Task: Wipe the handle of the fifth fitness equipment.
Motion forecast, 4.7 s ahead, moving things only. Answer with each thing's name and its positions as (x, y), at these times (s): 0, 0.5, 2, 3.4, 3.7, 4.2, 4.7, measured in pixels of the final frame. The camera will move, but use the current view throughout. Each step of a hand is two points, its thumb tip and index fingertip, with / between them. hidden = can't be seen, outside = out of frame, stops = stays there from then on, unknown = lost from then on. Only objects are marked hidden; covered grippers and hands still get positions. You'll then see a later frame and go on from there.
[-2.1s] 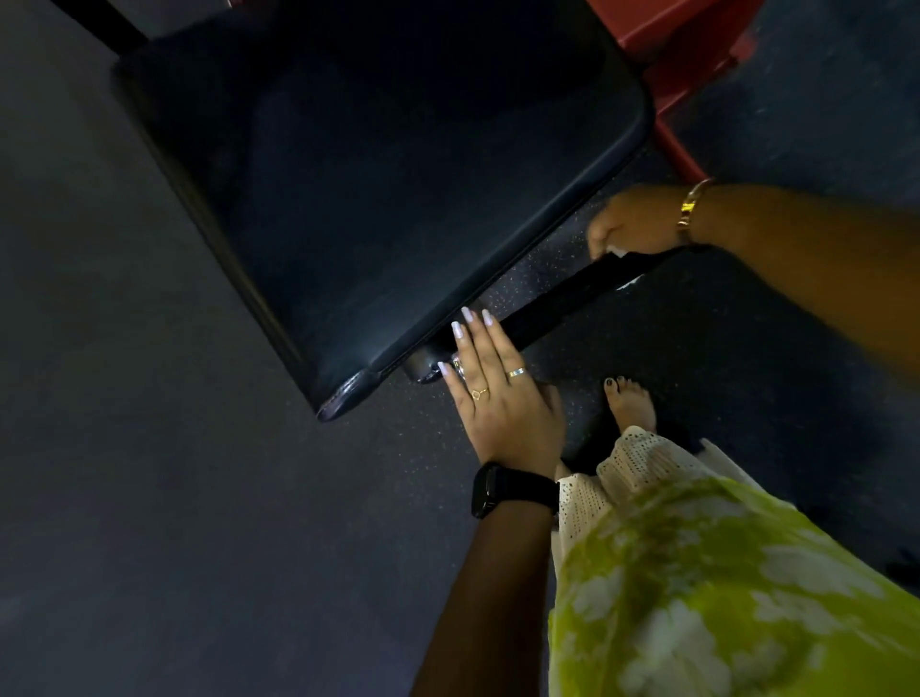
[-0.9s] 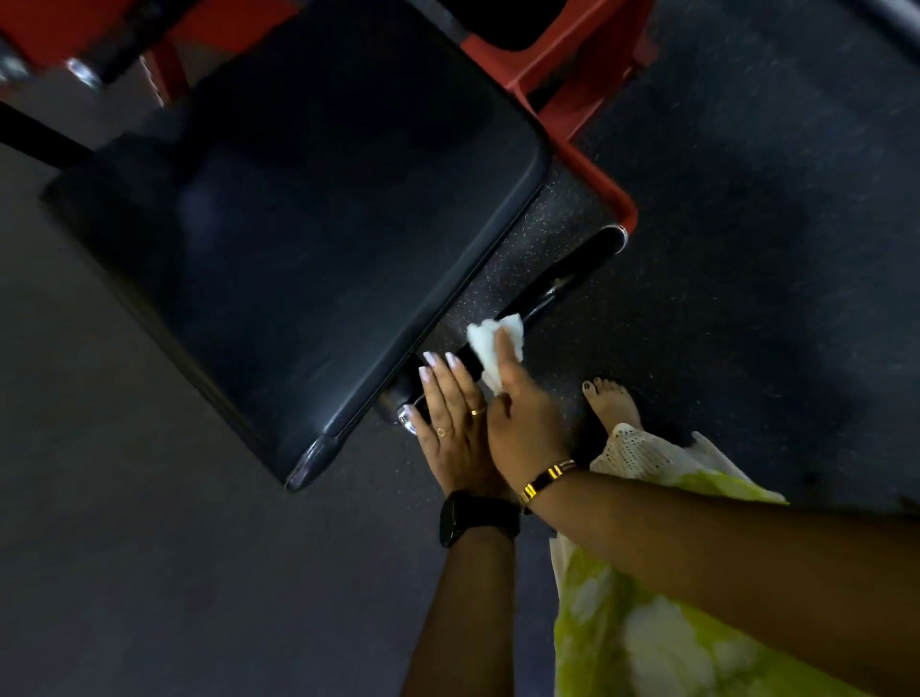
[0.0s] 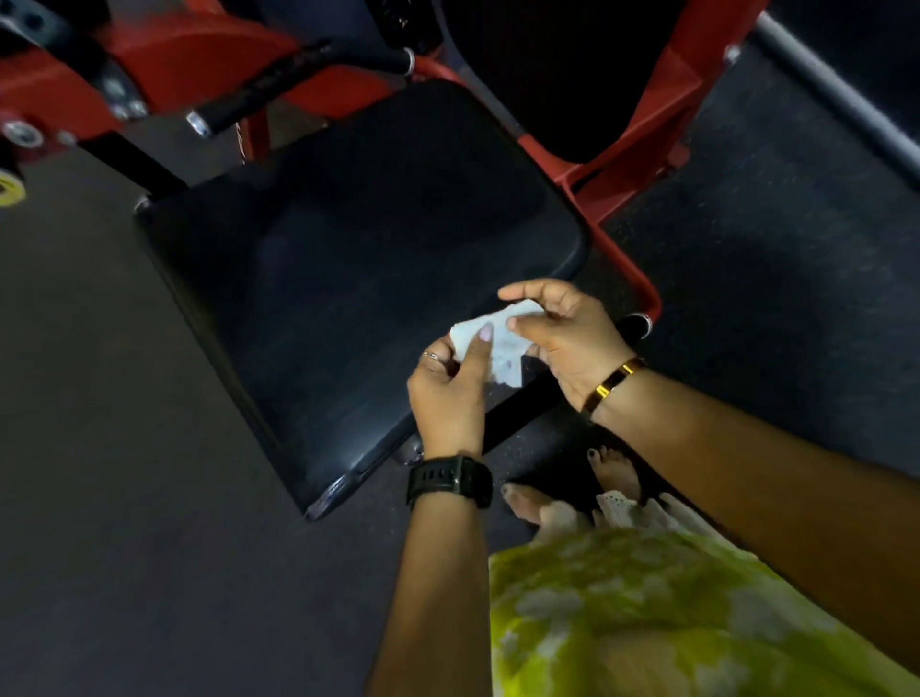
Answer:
white cleaning wipe: (499, 339) (355, 281) (267, 116) (234, 98) (233, 117) (245, 93) (251, 96)
left hand: (489, 328)/(490, 337) (338, 272)/(339, 282) (240, 113)/(247, 114) (221, 120)/(180, 95) (225, 125)/(182, 88) (226, 126)/(195, 86) (218, 122)/(186, 83)
right hand: (510, 326)/(498, 295) (364, 278)/(360, 243) (283, 105)/(270, 89) (236, 84)/(220, 82) (228, 107)/(218, 99) (269, 105)/(245, 84) (274, 116)/(247, 77)

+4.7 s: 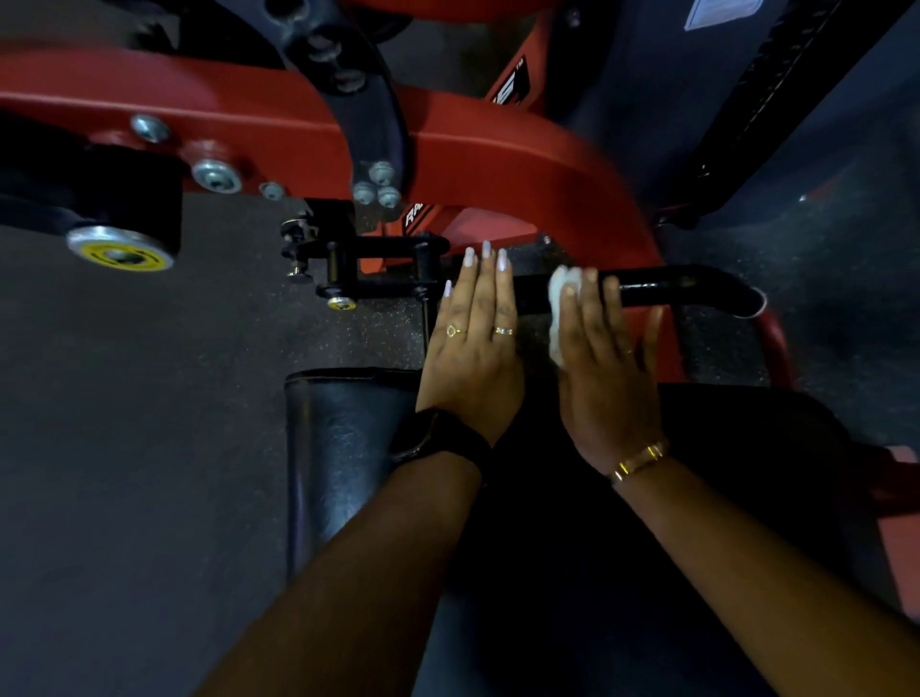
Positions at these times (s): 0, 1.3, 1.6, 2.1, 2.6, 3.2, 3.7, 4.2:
white cleaning wipe: (559, 305) (564, 278) (566, 286) (592, 277) (613, 297) (713, 259) (743, 276) (753, 271)
left hand: (500, 328)/(491, 256) (503, 333)/(495, 259) (505, 335)/(494, 261) (506, 338)/(497, 259) (510, 345)/(507, 260) (666, 342)/(672, 268) (682, 342)/(710, 272) (720, 339)/(732, 263)
right hand: (573, 348)/(575, 283) (572, 284)/(577, 252) (589, 300)/(574, 256) (637, 318)/(607, 276) (633, 309)/(624, 259) (708, 320)/(711, 271) (752, 300)/(747, 259) (749, 306)/(739, 263)

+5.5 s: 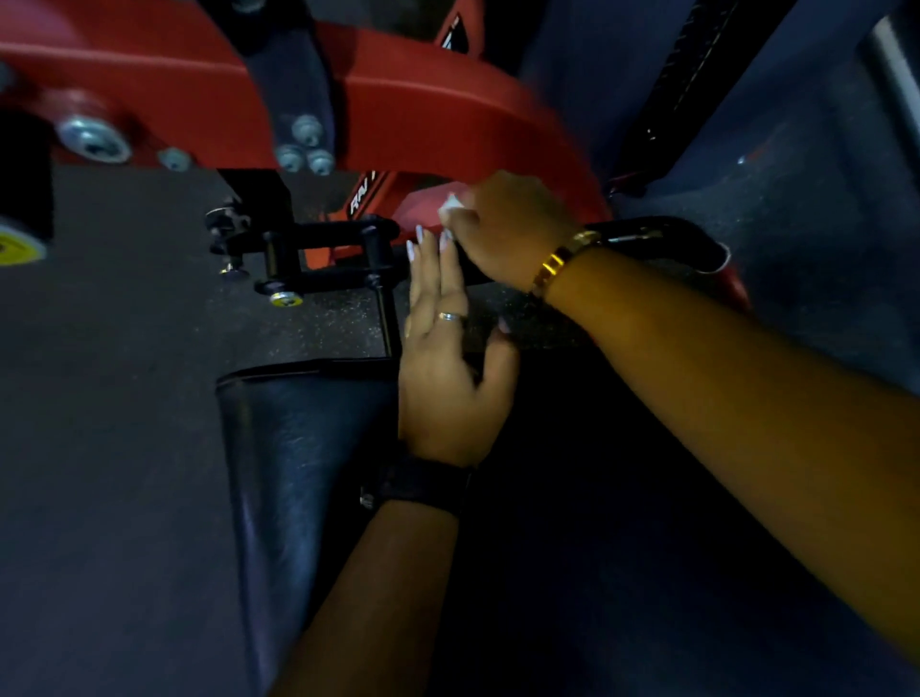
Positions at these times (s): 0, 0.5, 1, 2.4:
white cleaning wipe: (450, 208) (491, 236) (532, 263) (683, 203)

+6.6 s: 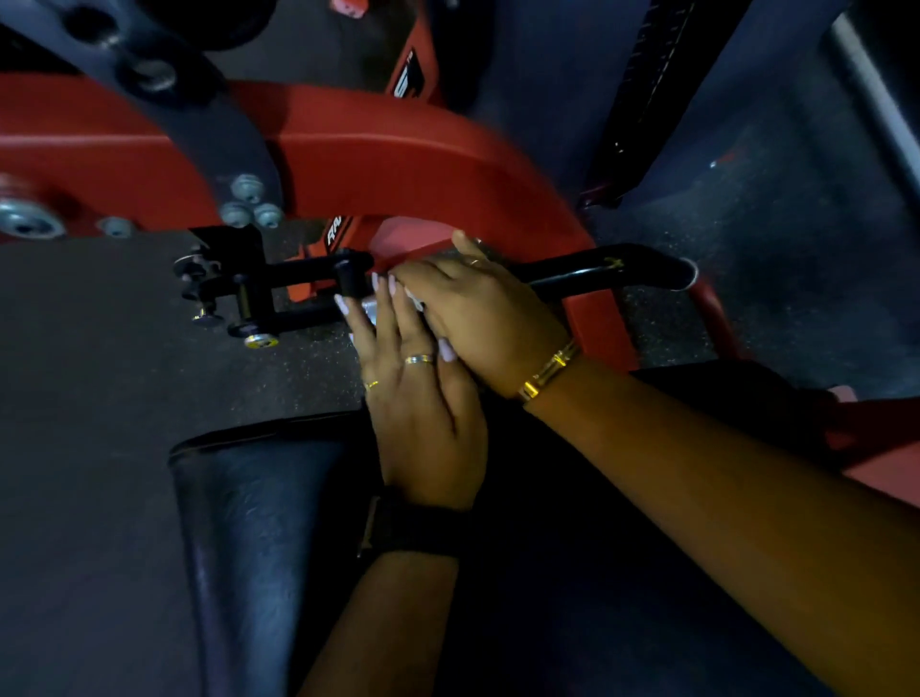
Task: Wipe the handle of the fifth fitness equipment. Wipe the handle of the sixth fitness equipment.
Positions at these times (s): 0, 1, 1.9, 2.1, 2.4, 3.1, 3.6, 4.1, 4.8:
white cleaning wipe: (411, 297) (617, 348) hidden hidden hidden hidden hidden hidden hidden
left hand: (429, 337)/(386, 283) (605, 369)/(551, 299) unknown
right hand: (417, 282)/(401, 280) (668, 331)/(621, 311) unknown

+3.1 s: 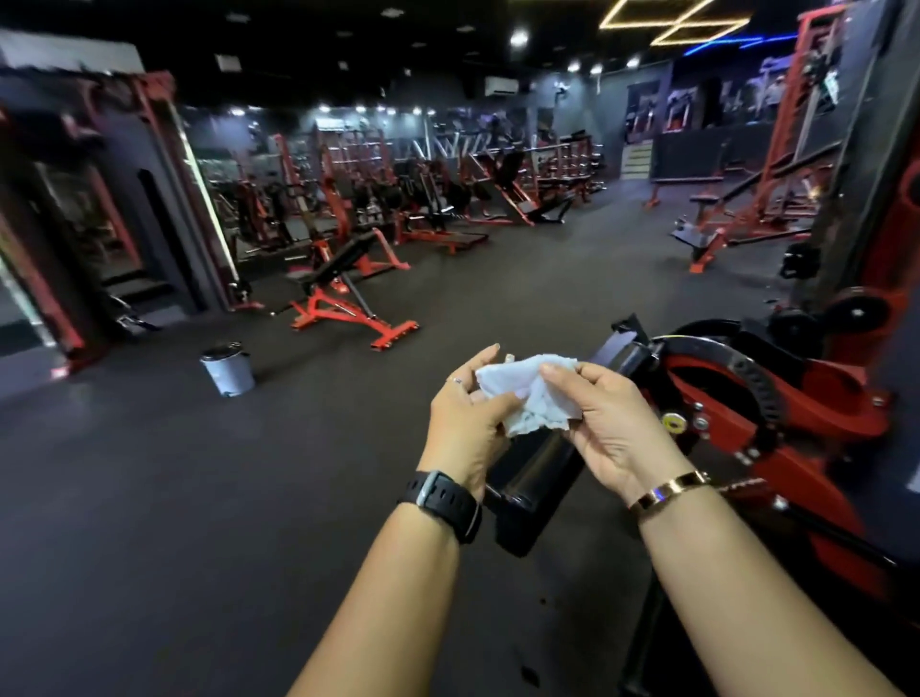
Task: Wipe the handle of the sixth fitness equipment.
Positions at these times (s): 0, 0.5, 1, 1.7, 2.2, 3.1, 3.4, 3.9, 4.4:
white cleaning wipe: (529, 392) (396, 326) (212, 321) (253, 274) (337, 240) (485, 235) (516, 245) (534, 266) (542, 324)
left hand: (530, 396)/(507, 350) (390, 324)/(388, 305) (199, 317)/(206, 312) (241, 267)/(249, 267) (327, 233)/(333, 233) (484, 226)/(487, 219) (519, 237)/(518, 228) (545, 258)/(545, 252) (553, 318)/(553, 310)
right hand: (539, 367)/(532, 369) (406, 306)/(403, 313) (214, 317)/(209, 312) (258, 263)/(251, 266) (340, 233)/(338, 232) (490, 240)/(497, 230) (517, 254)/(524, 241) (528, 267)/(536, 257) (534, 328)/(547, 327)

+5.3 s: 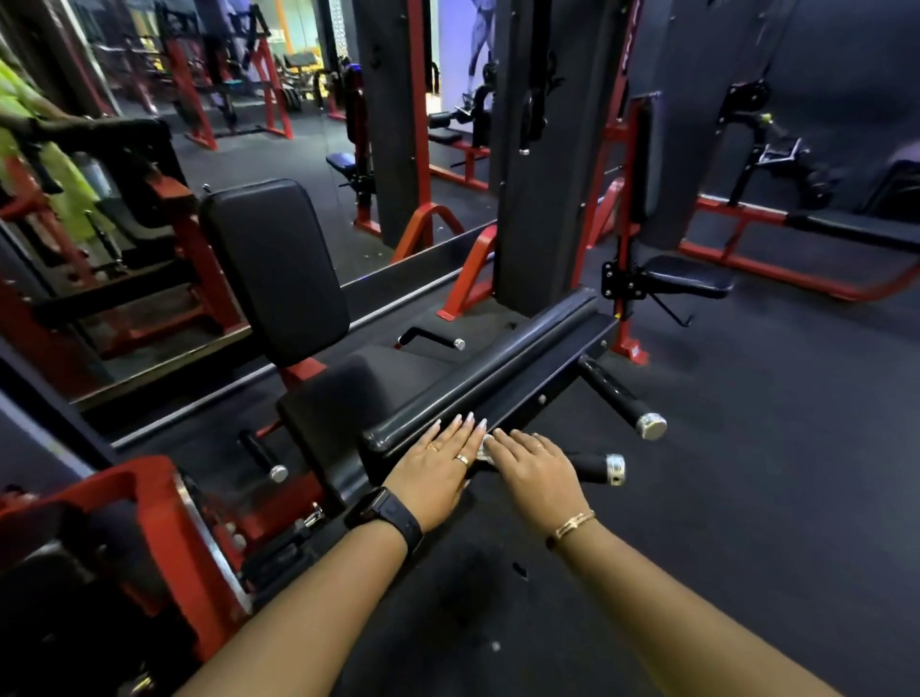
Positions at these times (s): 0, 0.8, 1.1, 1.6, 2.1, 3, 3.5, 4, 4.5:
white cleaning wipe: (487, 446) (495, 445) (520, 454) (555, 457) (556, 455) (597, 467) (592, 451) (607, 448) (580, 456)
left hand: (472, 465)/(483, 413) (471, 466)/(481, 412) (472, 466)/(482, 412) (471, 468)/(483, 415) (463, 481)/(502, 436) (463, 480)/(503, 435) (467, 482)/(505, 437) (470, 483)/(506, 434) (472, 485)/(511, 447)
right hand: (501, 469)/(490, 452) (519, 461)/(505, 436) (548, 476)/(525, 448) (579, 470)/(566, 454) (573, 488)/(558, 458) (610, 497)/(599, 458) (590, 477)/(603, 444) (600, 457)/(615, 431) (581, 479)/(588, 453)

